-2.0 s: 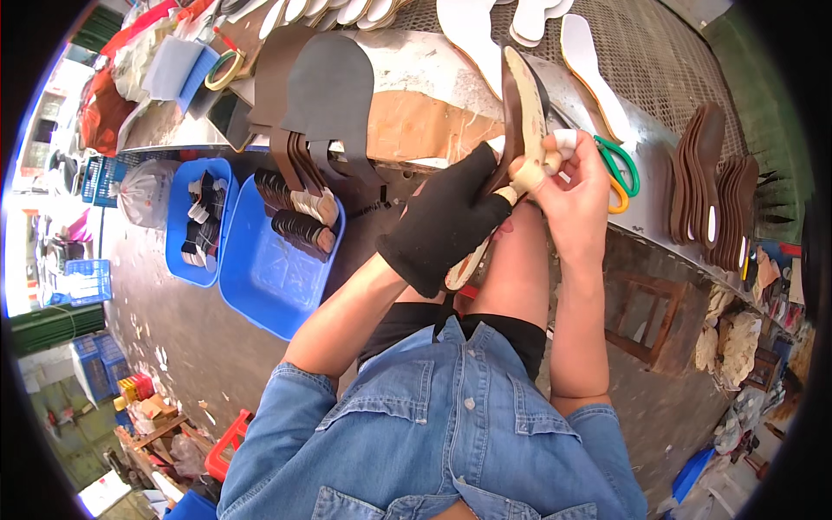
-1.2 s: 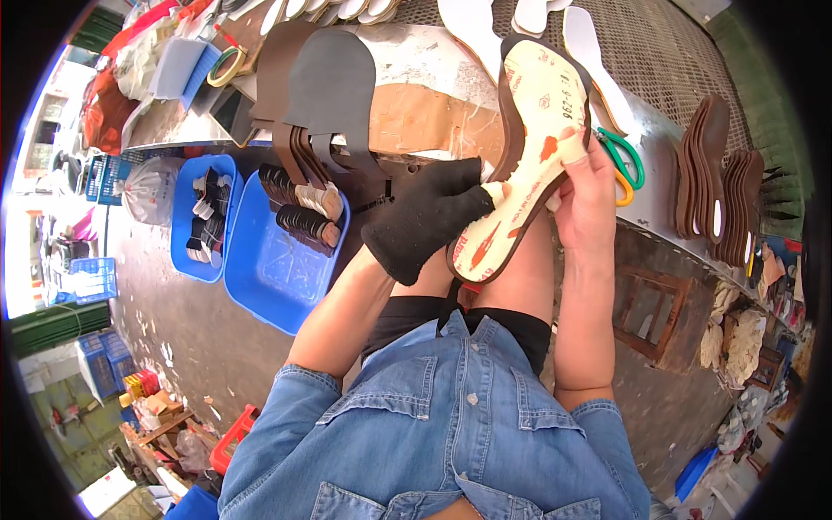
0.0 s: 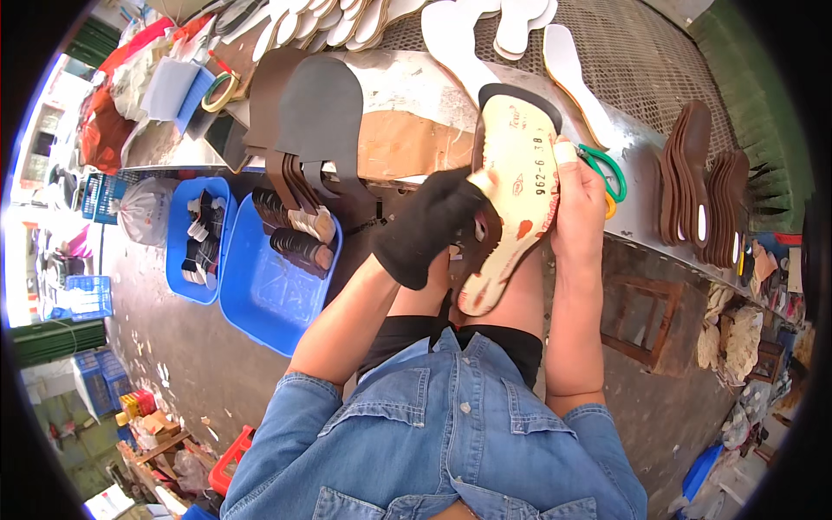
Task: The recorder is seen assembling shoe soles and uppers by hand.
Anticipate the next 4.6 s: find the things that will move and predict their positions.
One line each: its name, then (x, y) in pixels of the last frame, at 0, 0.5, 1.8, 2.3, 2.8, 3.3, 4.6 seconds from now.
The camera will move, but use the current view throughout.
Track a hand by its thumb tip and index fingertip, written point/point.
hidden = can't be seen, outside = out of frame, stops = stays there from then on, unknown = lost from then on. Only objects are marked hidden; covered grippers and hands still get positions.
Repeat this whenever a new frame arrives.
cream insole wrapped in brown leather: (514, 195) (468, 151) hidden hidden hidden hidden hidden
brown leather cover with dark grey backing: (321, 114) (321, 114) (313, 111) (336, 84) (507, 208) (496, 208) (427, 149)
left hand: (471, 169)/(494, 178) (474, 177)/(480, 168) (293, 103)/(280, 100) (340, 101)/(323, 88) (491, 196)/(489, 195) (499, 229)/(492, 210) (411, 136)/(429, 135)
right hand: (564, 143)/(531, 147) (548, 158)/(510, 171) (529, 223)/(528, 212) (494, 217)/(499, 195) (551, 198)/(566, 179) (520, 229)/(519, 205) (492, 134)/(488, 124)

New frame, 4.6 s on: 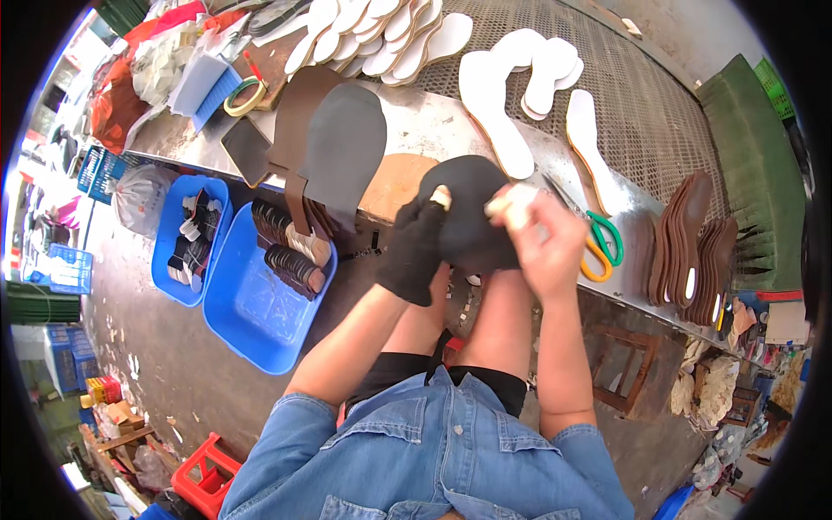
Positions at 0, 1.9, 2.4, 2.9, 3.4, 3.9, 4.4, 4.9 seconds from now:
brown leather cover with dark grey backing: (471, 214) (514, 142) (478, 194) (454, 197) (459, 228) (500, 220) (462, 219) (547, 205)
white insole board with printed cream underside: (494, 112) (499, 229) (514, 199) (491, 202) (501, 209) (531, 226) (500, 210) (495, 210)
left hand: (450, 194)/(464, 193) (465, 194)/(470, 178) (499, 248)/(514, 232) (495, 236)/(502, 224) (498, 262)/(503, 241) (513, 292)/(517, 265) (508, 262)/(514, 229) (501, 241)/(504, 207)
right hand: (524, 204)/(521, 194) (505, 310)/(511, 287) (554, 269)/(540, 268) (520, 285)/(522, 285) (563, 276)/(564, 255) (558, 282)/(557, 250) (550, 274)/(554, 257) (560, 260)/(545, 252)

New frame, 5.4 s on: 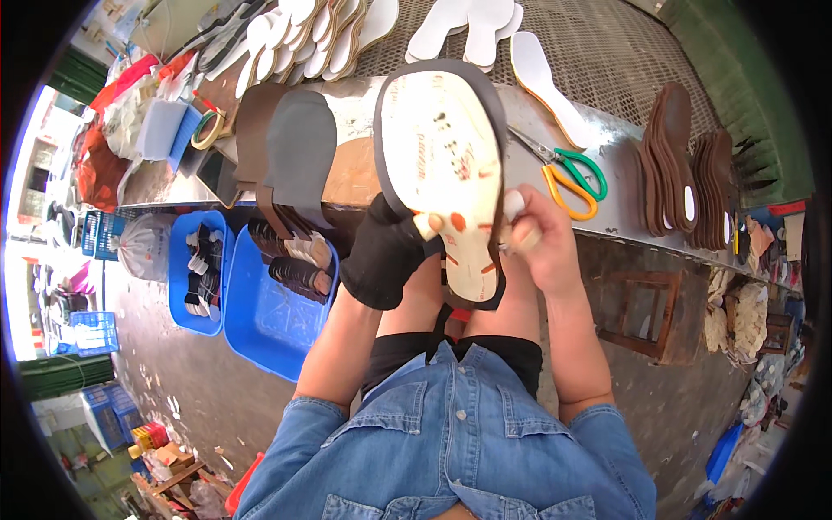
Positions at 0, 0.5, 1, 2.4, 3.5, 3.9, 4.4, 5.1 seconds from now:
brown leather cover with dark grey backing: (494, 156) (398, 179) (412, 183) (446, 196) (413, 269) (394, 254) (401, 293) (452, 173)
white insole board with printed cream underside: (449, 175) (454, 177) (465, 192) (413, 91) (447, 172) (462, 156) (479, 210) (519, 158)
left hand: (434, 212)/(443, 177) (453, 226)/(457, 192) (457, 210)/(454, 189) (427, 192)/(422, 177) (424, 229)/(426, 211) (417, 207)/(431, 136) (426, 261)/(451, 187) (445, 145)/(469, 99)
right hand: (500, 214)/(493, 209) (495, 175)/(490, 193) (497, 203)/(485, 192) (440, 249)/(460, 208) (498, 130)/(475, 129) (539, 200)/(546, 185) (564, 232)/(570, 213) (565, 173)/(567, 163)

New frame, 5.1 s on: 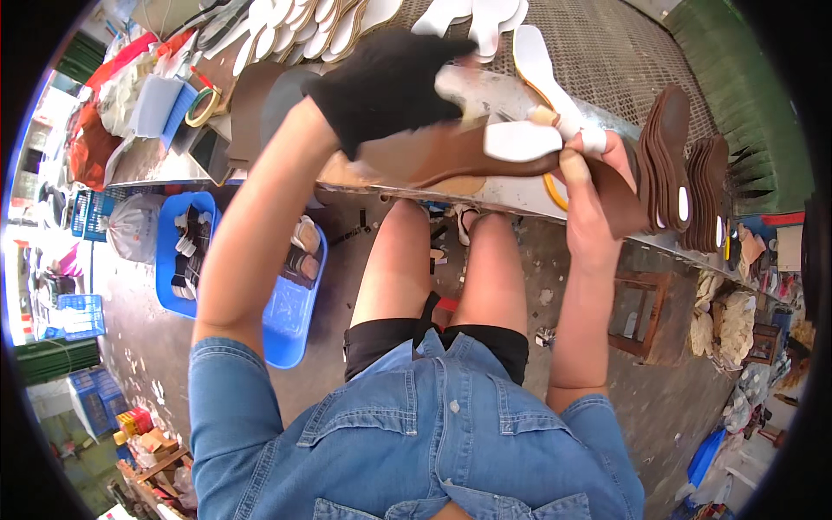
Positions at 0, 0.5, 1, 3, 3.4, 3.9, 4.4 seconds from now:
brown leather cover with dark grey backing: (449, 153) (414, 94) (455, 118) (460, 123) (423, 108) (372, 131) (341, 170)
white insole board with printed cream underside: (517, 142) (472, 161) (462, 214) (435, 254) (439, 231) (460, 216) (461, 197)
left hand: (442, 126)/(469, 82) (424, 109)/(442, 106) (450, 136)/(467, 151) (438, 169)/(461, 160) (406, 140)/(431, 133) (436, 175)/(446, 158) (425, 186)/(428, 155)
right hand: (563, 159)/(565, 150) (498, 221)/(505, 208) (500, 218)/(509, 198) (466, 192)/(469, 142) (434, 198)/(471, 205) (478, 195)/(476, 203) (489, 185)/(479, 189)

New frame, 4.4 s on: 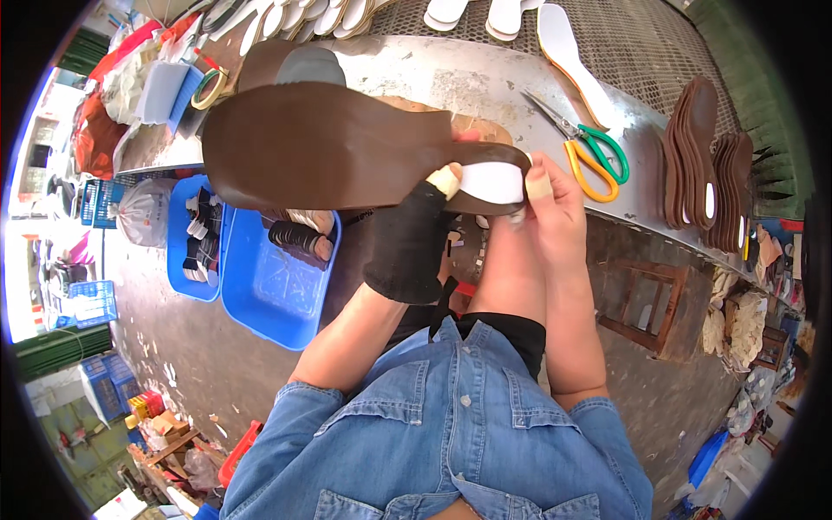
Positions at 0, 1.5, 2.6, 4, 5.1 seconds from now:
brown leather cover with dark grey backing: (358, 149) (324, 217) (283, 269) (300, 247) (365, 192)
white insole board with printed cream underside: (490, 182) (389, 264) (378, 269) (382, 279) (434, 286)
scissors with green and yellow handles: (581, 143) (483, 283) (464, 307) (482, 275) (564, 151)
left hand: (453, 169)/(455, 135) (346, 232)/(371, 231) (370, 292)/(354, 246) (353, 306)/(370, 239) (412, 280)/(432, 221)
right hand: (521, 171)/(509, 173) (502, 308)/(515, 274) (475, 339)/(495, 310) (479, 313)/(507, 277) (582, 180)/(595, 163)

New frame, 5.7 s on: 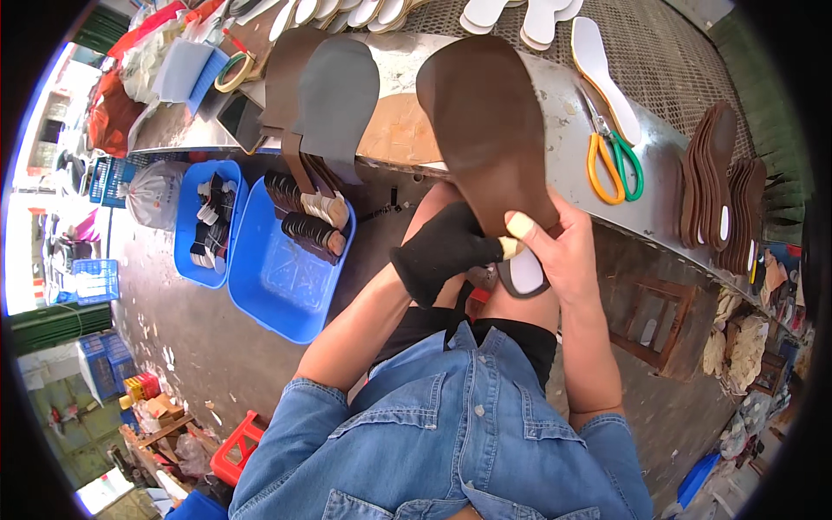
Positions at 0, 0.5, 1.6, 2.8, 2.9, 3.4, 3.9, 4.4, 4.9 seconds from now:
brown leather cover with dark grey backing: (494, 149) (495, 153) (464, 161) (543, 183) (549, 185) (520, 143) (515, 126) (516, 142) (499, 158)
white insole board with printed cream underside: (524, 266) (468, 156) (506, 166) (557, 197) (562, 199) (533, 136) (512, 158) (527, 142) (515, 173)
left hand: (510, 248)/(508, 210) (470, 171)/(480, 155) (501, 223)/(505, 193) (538, 199)/(534, 208) (549, 212)/(548, 214) (515, 184)/(512, 149) (495, 178)/(498, 130) (510, 199)/(510, 166) (507, 208)/(512, 179)
right hand: (514, 212)/(517, 208) (553, 236)/(559, 208) (528, 239)/(516, 219) (600, 158)/(540, 160) (600, 160)/(551, 150) (553, 152)/(573, 123) (512, 157)/(522, 161) (521, 166)/(529, 170) (513, 170)/(542, 148)

